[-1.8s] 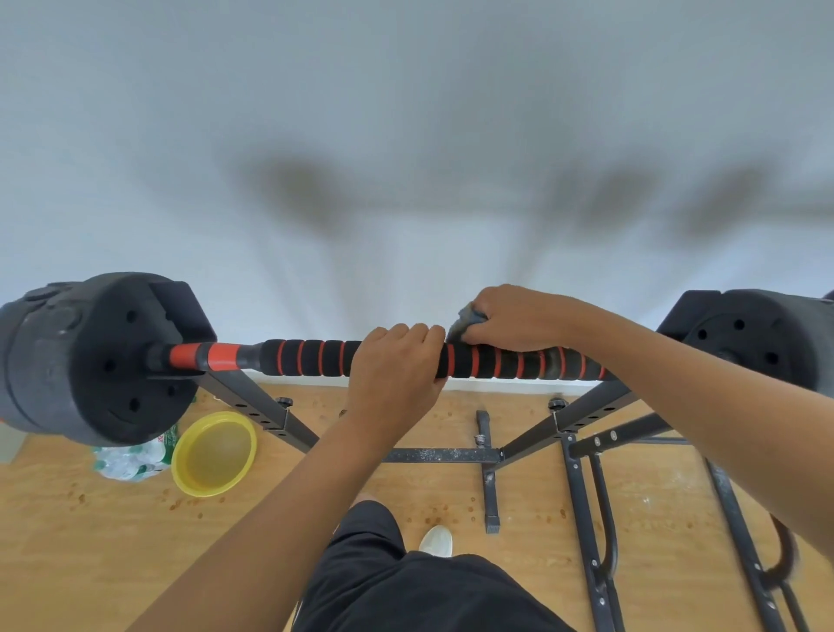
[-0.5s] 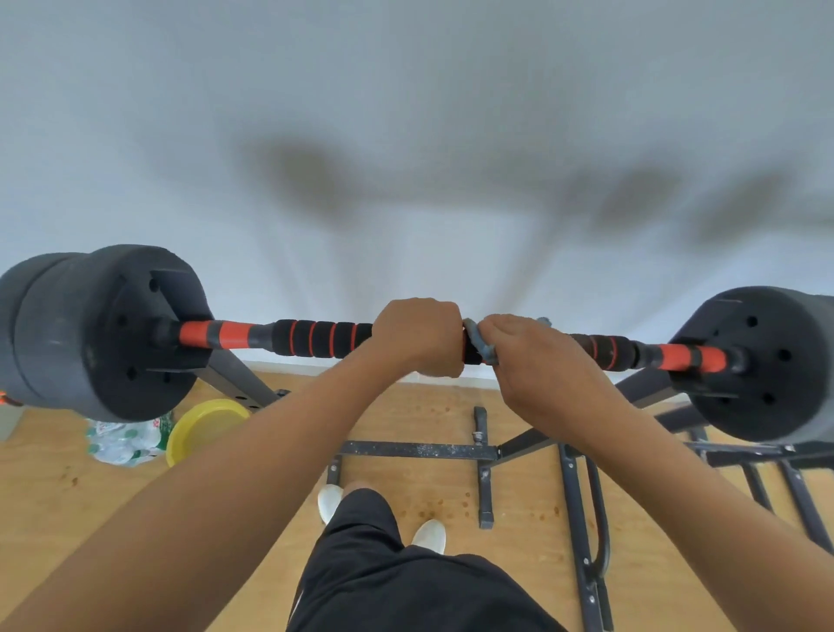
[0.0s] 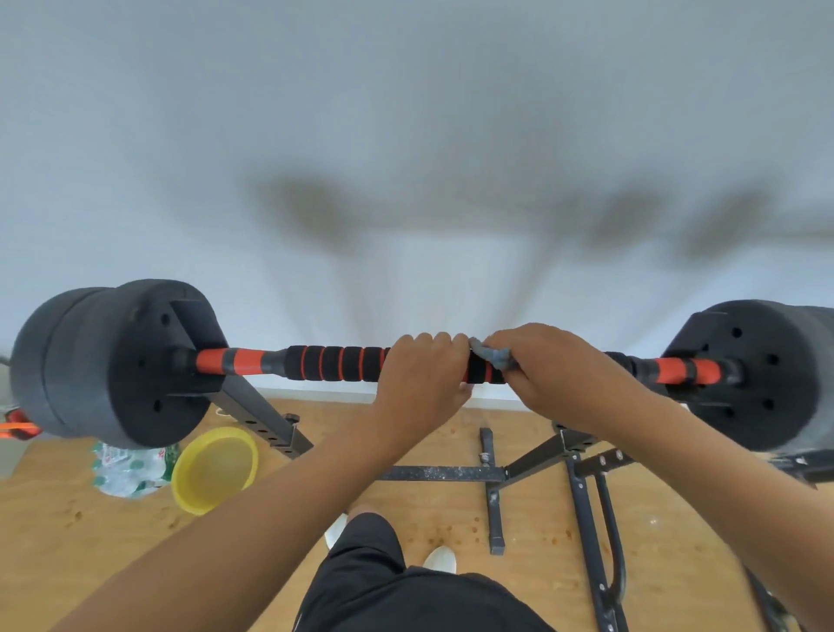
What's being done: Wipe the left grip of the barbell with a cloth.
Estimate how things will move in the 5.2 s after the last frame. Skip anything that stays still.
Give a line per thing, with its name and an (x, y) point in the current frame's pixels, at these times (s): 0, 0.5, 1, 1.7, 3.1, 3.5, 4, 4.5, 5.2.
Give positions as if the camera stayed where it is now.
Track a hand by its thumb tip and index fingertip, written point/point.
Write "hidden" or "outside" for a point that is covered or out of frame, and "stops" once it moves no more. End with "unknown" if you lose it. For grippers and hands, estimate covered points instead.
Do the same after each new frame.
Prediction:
grey-blue cloth: (493, 353) (510, 363) (510, 358) (486, 347) (520, 359) (476, 347) (559, 375) (528, 347) (529, 326)
left hand: (464, 376)/(446, 365) (477, 404)/(447, 387) (475, 396)/(445, 383) (451, 357)/(451, 362) (473, 380)/(441, 355) (437, 356)/(436, 362) (465, 370)/(450, 354) (463, 373)/(450, 366) (490, 368)/(473, 355)
right hand: (506, 361)/(508, 374) (526, 406)/(492, 357) (506, 341)/(506, 333) (490, 353)/(478, 334) (530, 324)/(509, 302) (499, 357)/(476, 349) (566, 345)/(535, 328) (522, 382)/(491, 342) (546, 315)/(527, 315)

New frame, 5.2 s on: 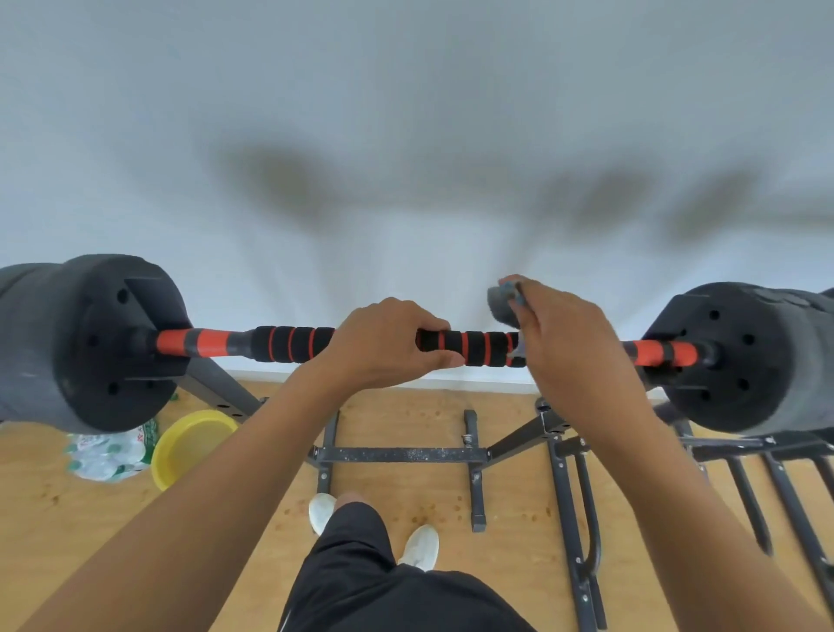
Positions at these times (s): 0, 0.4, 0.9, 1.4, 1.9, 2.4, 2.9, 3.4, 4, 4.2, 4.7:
grey-blue cloth: (507, 308) (491, 345) (462, 447) (476, 339) (491, 359) (456, 328) (494, 429) (480, 326) (505, 339) (530, 339) (584, 365)
barbell with black and red foam grip: (429, 347) (429, 350) (430, 346) (432, 347) (433, 348) (429, 347) (432, 345) (432, 347) (427, 346) (421, 345) (447, 362)
left hand: (467, 351)/(451, 338) (436, 363)/(423, 356) (443, 379)/(420, 359) (423, 337)/(410, 347) (454, 378)/(424, 353) (447, 365)/(415, 345) (456, 380)/(430, 353) (443, 339)/(436, 347) (465, 367)/(441, 345) (484, 376)/(462, 336) (569, 399)/(598, 346)
right hand: (524, 296)/(506, 296) (477, 403)/(453, 329) (491, 400)/(473, 352) (468, 369)/(441, 330) (487, 403)/(467, 370) (464, 354)/(434, 328) (513, 429)/(492, 407) (495, 349)/(477, 338) (516, 357)/(491, 330) (544, 328)/(524, 328) (636, 330)/(614, 319)

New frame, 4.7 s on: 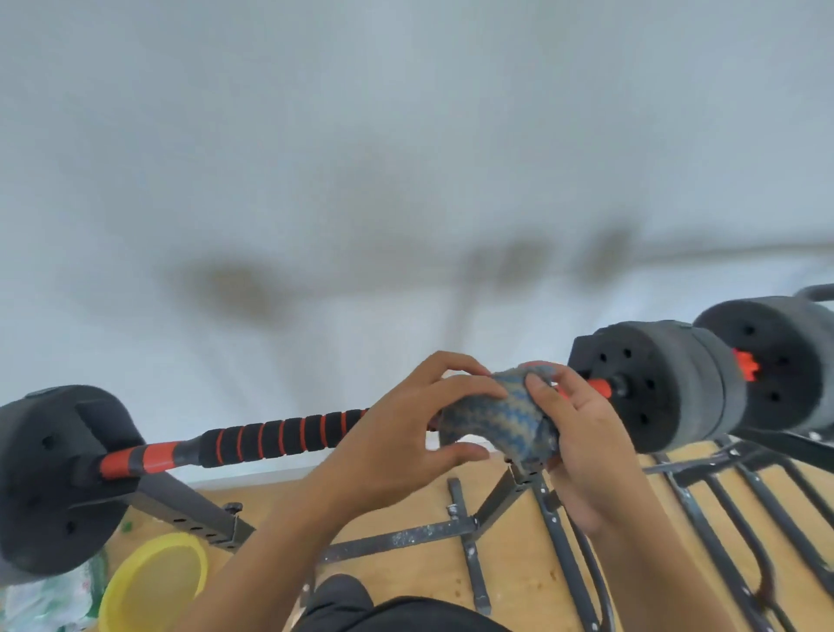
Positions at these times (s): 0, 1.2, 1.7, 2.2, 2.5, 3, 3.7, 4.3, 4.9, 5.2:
grey-blue cloth: (499, 412) (484, 452) (450, 373) (424, 397) (434, 435) (418, 397) (426, 394) (413, 420) (437, 397) (441, 404)
barbell with black and red foam grip: (397, 422) (397, 422) (397, 422) (377, 420) (376, 417) (378, 417) (377, 419) (375, 419) (382, 418) (375, 421)
left hand: (490, 444)/(503, 393) (485, 474)/(457, 476) (408, 450)/(402, 404) (392, 413)/(387, 419) (413, 440)/(402, 432) (391, 406)/(391, 415) (429, 434)/(382, 409) (406, 454)/(385, 443) (400, 407)/(400, 412) (429, 453)/(410, 440)
right hand: (535, 374)/(518, 368) (499, 436)/(476, 416) (435, 375)/(440, 367) (429, 395)/(430, 405) (441, 441)/(431, 431) (441, 399)/(420, 400) (441, 411)/(418, 378) (434, 468)/(407, 416) (450, 394)/(430, 395) (456, 426)/(432, 393)

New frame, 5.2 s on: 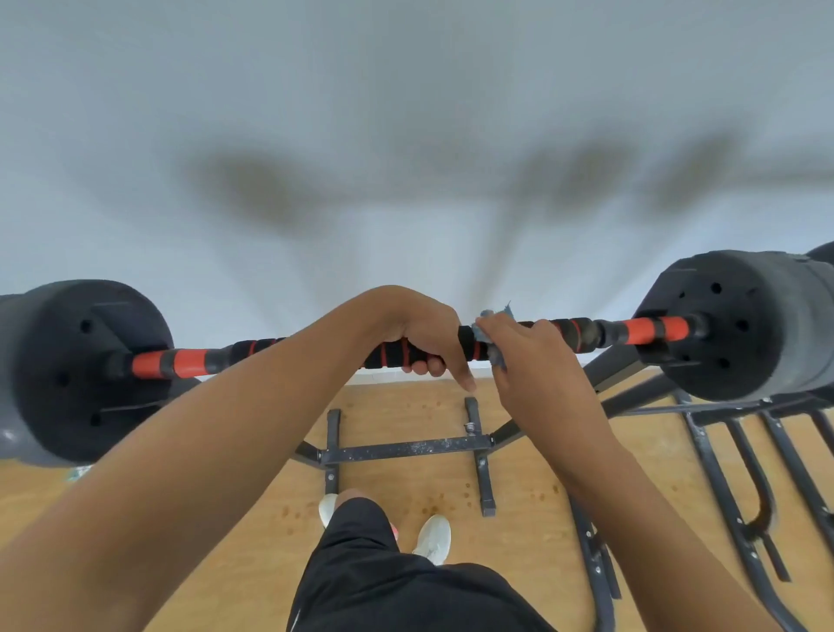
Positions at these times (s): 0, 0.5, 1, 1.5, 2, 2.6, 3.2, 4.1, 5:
grey-blue cloth: (490, 335) (489, 319) (501, 344) (481, 323) (502, 340) (487, 332) (512, 353) (529, 330) (523, 325)
left hand: (472, 386)/(452, 370) (454, 351)/(444, 347) (482, 374)/(452, 366) (463, 333)/(448, 336) (477, 382)/(451, 368) (458, 332)/(450, 338) (487, 364)/(461, 348) (498, 377)/(466, 368) (504, 383)/(479, 364)
right hand: (504, 360)/(480, 323) (492, 321)/(477, 314) (502, 404)/(489, 333) (485, 319)/(471, 316) (500, 385)/(487, 321) (494, 337)/(474, 329) (518, 380)/(497, 325) (546, 377)/(508, 322) (544, 371)/(508, 318)

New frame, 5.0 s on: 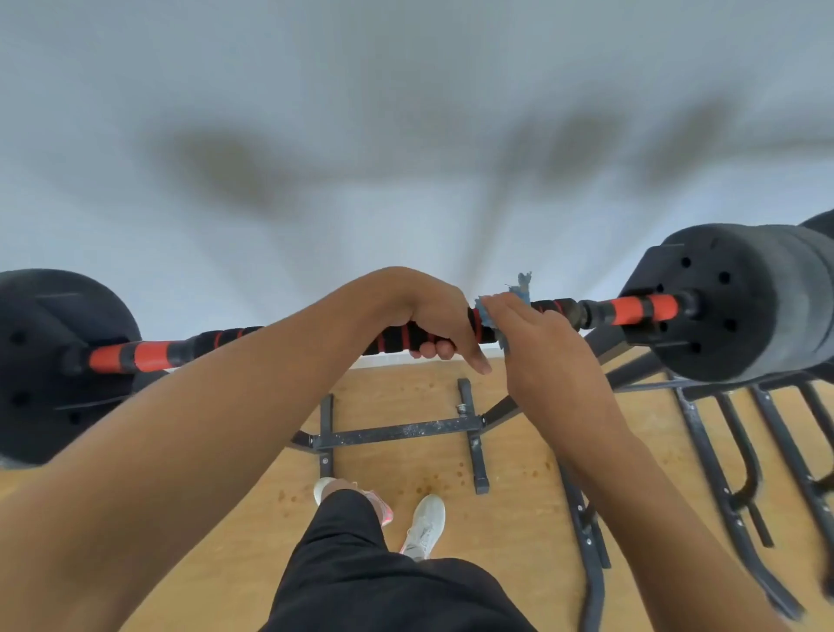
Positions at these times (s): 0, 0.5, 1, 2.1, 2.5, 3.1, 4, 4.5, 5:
grey-blue cloth: (503, 308) (516, 271) (516, 298) (505, 309) (560, 303) (521, 322) (493, 304) (494, 307) (498, 245)
left hand: (484, 368)/(458, 349) (485, 333)/(461, 322) (498, 347)/(457, 335) (470, 358)/(440, 347) (483, 335)/(463, 318) (478, 335)/(454, 324) (460, 324)/(454, 317) (455, 343)/(448, 336) (462, 327)/(459, 315)
right hand: (525, 354)/(487, 300) (527, 282)/(501, 267) (522, 358)/(492, 294) (517, 364)/(484, 299) (554, 324)/(544, 279) (530, 372)/(495, 315) (505, 305)/(510, 310) (512, 312)/(509, 309) (496, 231)/(501, 240)

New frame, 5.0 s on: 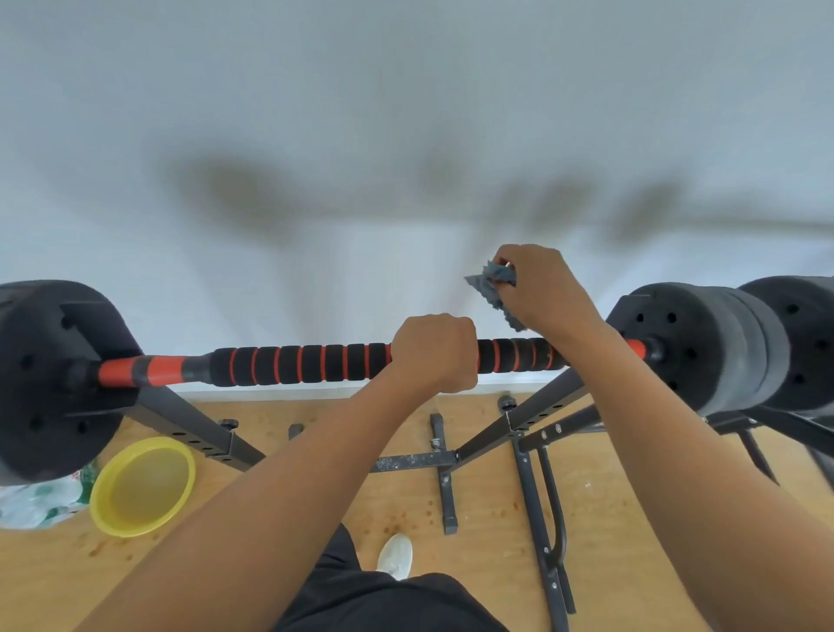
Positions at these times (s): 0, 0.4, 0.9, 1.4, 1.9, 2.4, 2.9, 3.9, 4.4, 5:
grey-blue cloth: (496, 287) (499, 342) (520, 383) (489, 321) (490, 321) (527, 360) (519, 346) (527, 356) (493, 310) (511, 339)
left hand: (460, 357)/(458, 346) (461, 377)/(456, 371) (472, 382)/(460, 377) (467, 368)/(456, 364) (460, 351)/(453, 341) (486, 366)/(476, 337) (480, 357)/(466, 356) (482, 374)/(471, 369) (476, 355)/(471, 356) (474, 367)/(472, 370)
right hand: (496, 274)/(499, 283) (511, 353)/(492, 343) (510, 382)/(511, 373) (492, 323)/(497, 325) (496, 326)/(496, 325) (525, 357)/(524, 354) (509, 324)/(528, 340) (537, 358)/(538, 352) (507, 318)/(504, 311) (528, 356)/(519, 344)

